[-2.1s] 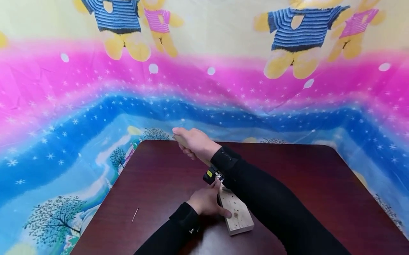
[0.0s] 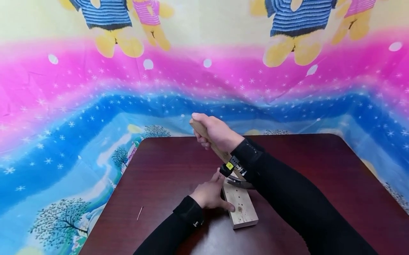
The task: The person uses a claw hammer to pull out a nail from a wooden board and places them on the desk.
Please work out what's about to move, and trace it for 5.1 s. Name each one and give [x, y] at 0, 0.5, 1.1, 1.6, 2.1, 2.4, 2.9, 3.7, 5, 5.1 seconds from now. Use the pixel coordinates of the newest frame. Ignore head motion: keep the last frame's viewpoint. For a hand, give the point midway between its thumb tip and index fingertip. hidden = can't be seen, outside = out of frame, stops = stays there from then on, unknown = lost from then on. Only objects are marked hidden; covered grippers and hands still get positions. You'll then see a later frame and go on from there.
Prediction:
claw hammer with wooden handle: [219, 152] [223, 151] [230, 151] [243, 150] [251, 150] [259, 150] [278, 143] [293, 150] [285, 165] [284, 166]
thin metal nail: hidden hidden hidden hidden hidden hidden [233, 170] [222, 172] [201, 164] [189, 165]
left hand: [232, 190] [230, 190] [230, 191] [230, 191] [230, 192] [230, 192] [230, 191] [217, 177] [203, 169] [192, 171]
right hand: [196, 127] [202, 123] [215, 122] [236, 117] [253, 114] [271, 113] [313, 103] [368, 116] [340, 135] [338, 136]

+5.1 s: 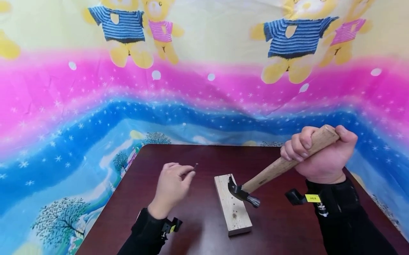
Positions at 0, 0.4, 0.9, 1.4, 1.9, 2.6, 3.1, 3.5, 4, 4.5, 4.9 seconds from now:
claw hammer with wooden handle: [279, 166] [275, 170] [274, 170] [274, 170] [275, 171] [270, 171] [266, 172] [254, 170] [223, 169] [201, 183] [190, 194]
thin metal nail: [194, 166] [146, 195] [144, 212] [146, 212] [146, 214] [146, 218] stops
left hand: [195, 172] [148, 200] [144, 218] [145, 219] [166, 169] [263, 181] [261, 175] [251, 174] [224, 169] [201, 175] [190, 184]
right hand: [324, 141] [317, 145] [312, 144] [313, 147] [315, 146] [307, 145] [302, 143] [281, 122] [290, 110] [297, 113] [300, 117]

